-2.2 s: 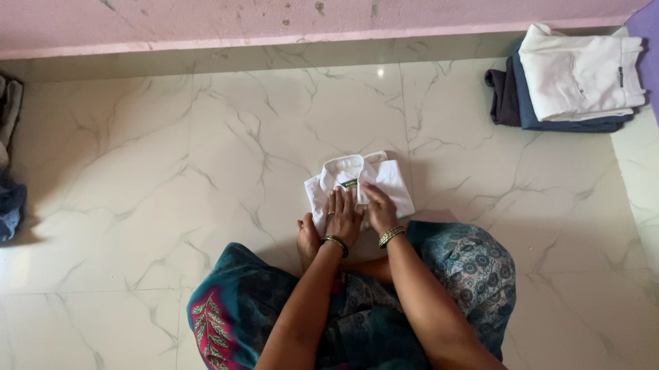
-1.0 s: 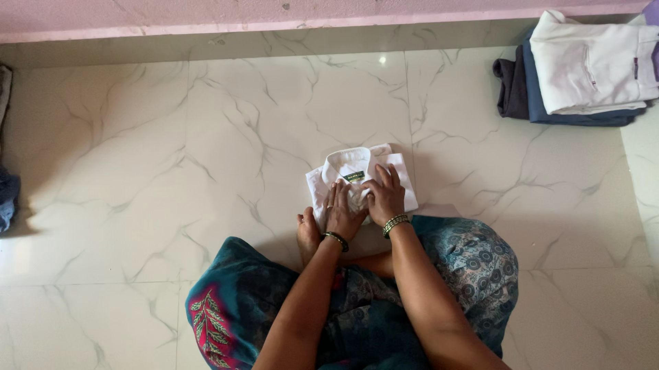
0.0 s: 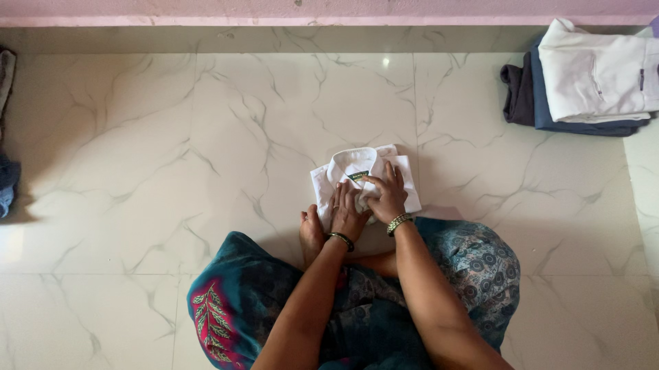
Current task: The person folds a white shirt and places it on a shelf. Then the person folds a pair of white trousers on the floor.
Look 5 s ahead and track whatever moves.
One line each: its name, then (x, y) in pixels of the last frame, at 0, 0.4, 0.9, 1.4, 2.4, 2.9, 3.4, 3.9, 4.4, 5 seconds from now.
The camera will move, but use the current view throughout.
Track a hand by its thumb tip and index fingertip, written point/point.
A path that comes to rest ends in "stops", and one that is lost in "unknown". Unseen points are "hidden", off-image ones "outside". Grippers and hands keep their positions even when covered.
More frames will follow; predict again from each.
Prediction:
left hand: (368, 211)/(357, 189) (368, 212)/(357, 188) (369, 211)/(357, 190) (370, 212)/(358, 192) (366, 209)/(358, 188) (363, 220)/(360, 195) (358, 226)/(359, 199) (358, 227)/(358, 198) (361, 230)/(362, 212) (359, 232)/(359, 214)
right hand: (367, 199)/(364, 180) (369, 201)/(364, 193) (364, 194)/(365, 188) (375, 184)/(372, 175) (373, 192)/(378, 171) (393, 193)/(412, 177) (406, 195)/(408, 182) (378, 225)/(368, 197) (377, 218)/(370, 190) (383, 207)/(381, 187)

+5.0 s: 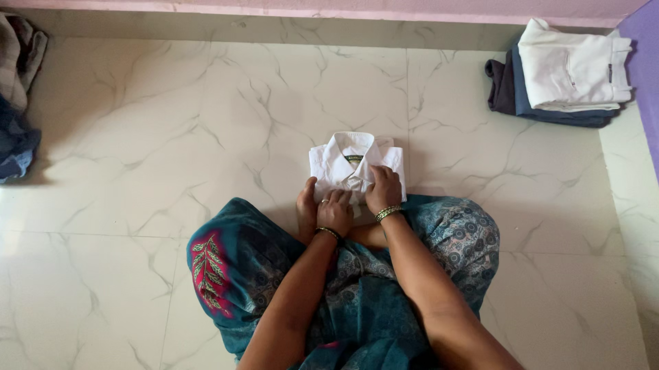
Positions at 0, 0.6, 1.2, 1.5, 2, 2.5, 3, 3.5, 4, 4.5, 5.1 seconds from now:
left hand: (350, 208)/(351, 192) (353, 207)/(354, 193) (348, 204)/(348, 191) (339, 178)/(337, 179) (339, 174)/(337, 176) (351, 183)/(351, 181) (345, 191)/(343, 169) (347, 195)/(349, 174) (352, 191)/(348, 173) (352, 192)/(348, 176) (354, 196)/(345, 171)
right hand: (372, 185)/(371, 166) (359, 192)/(353, 181) (359, 195)/(355, 173) (354, 197)/(354, 180) (354, 192)/(351, 178) (348, 188)/(354, 173) (354, 193)/(355, 174) (358, 185)/(357, 176) (361, 188)/(361, 166) (357, 175)/(364, 159) (362, 166)/(363, 148)

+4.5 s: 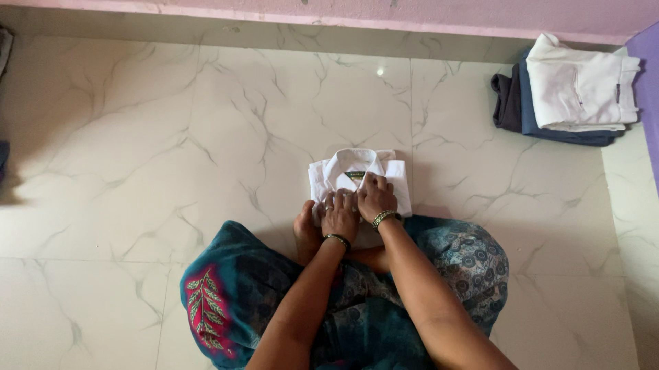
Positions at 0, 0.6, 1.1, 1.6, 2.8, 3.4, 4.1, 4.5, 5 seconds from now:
left hand: (357, 212)/(352, 194) (358, 215)/(349, 189) (360, 217)/(352, 193) (360, 218)/(351, 194) (361, 215)/(352, 188) (362, 218)/(350, 190) (361, 220)/(353, 193) (346, 203)/(319, 180) (340, 206)/(312, 189)
right hand: (361, 192)/(368, 175) (366, 183)/(366, 163) (363, 180)/(373, 155) (363, 175)/(368, 152) (339, 159)/(341, 152) (336, 177)/(336, 154) (399, 186)/(415, 153) (394, 199)/(427, 175) (397, 199)/(410, 197)

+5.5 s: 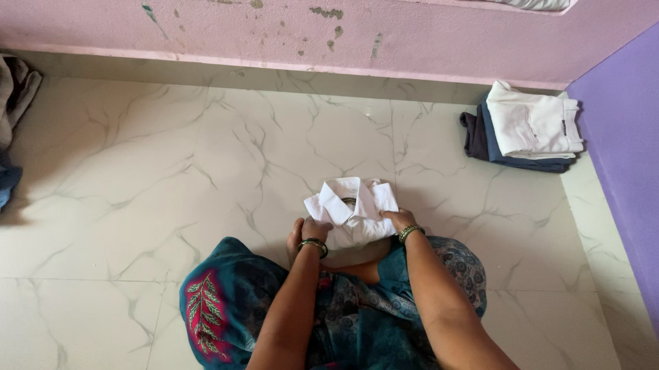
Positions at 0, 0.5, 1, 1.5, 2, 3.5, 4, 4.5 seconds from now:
white collared shirt: (352, 213) (351, 211) (350, 231) (359, 252) (357, 278) (348, 185) (414, 146) (460, 98)
left hand: (331, 224)/(321, 220) (326, 229)/(322, 219) (305, 243)/(303, 220) (294, 263)/(290, 235) (252, 308)/(306, 266) (280, 200)/(301, 179) (353, 135)/(376, 123) (409, 75)/(419, 61)
right hand: (380, 210)/(381, 211) (387, 210)/(385, 200) (395, 240)/(393, 211) (415, 274)/(403, 252) (436, 284)/(418, 272) (454, 184)/(400, 163) (463, 183)/(442, 154) (498, 119)/(485, 103)

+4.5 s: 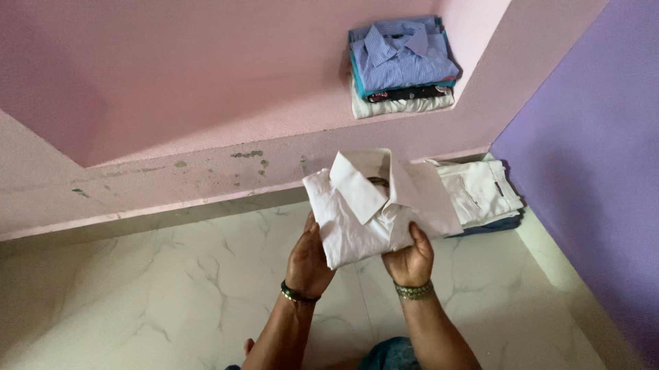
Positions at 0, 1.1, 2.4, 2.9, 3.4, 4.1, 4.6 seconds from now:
white collared shirt: (379, 208) (404, 35) (389, 51) (391, 62) (382, 57) stops
white trousers: (479, 191) (479, 191) (479, 191) (479, 191) (479, 191) (453, 185) (400, 221)
left hand: (315, 228)/(324, 201) (334, 114)/(336, 101) (356, 205)/(354, 181) (299, 308)/(296, 286) (258, 324)/(250, 303) (266, 331)/(260, 314) (271, 327)/(267, 310)
right hand: (416, 224)/(401, 209) (428, 40)/(414, 29) (369, 76)/(375, 56) (377, 100)/(377, 76) (376, 254)/(375, 235) (425, 219)/(436, 210) (374, 250)/(371, 252)

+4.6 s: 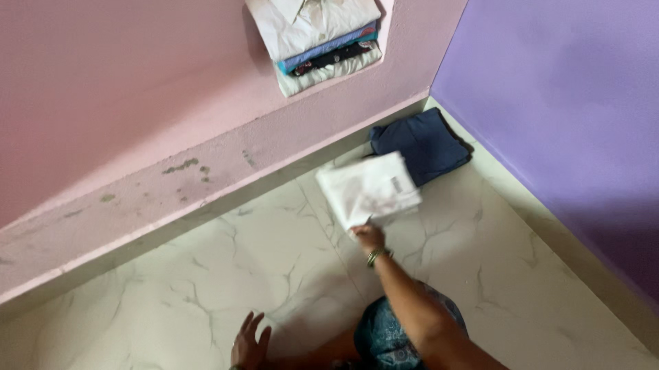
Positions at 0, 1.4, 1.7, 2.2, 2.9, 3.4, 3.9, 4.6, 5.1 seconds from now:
white trousers: (368, 190) (291, 283) (291, 283) (291, 283) (285, 280) (288, 295) (290, 289) (239, 319) (241, 312)
left hand: (270, 326)/(262, 311) outside outside outside (315, 313)/(295, 292) (314, 325)/(298, 309) (277, 305)/(270, 301) (212, 361)/outside (211, 357)/(208, 359)
right hand: (351, 224)/(349, 227) outside outside (372, 291)/(368, 285) (350, 329)/(346, 316) (347, 327)/(344, 318) (350, 326)/(346, 319) (320, 309)/(315, 293) (321, 300)/(314, 296)

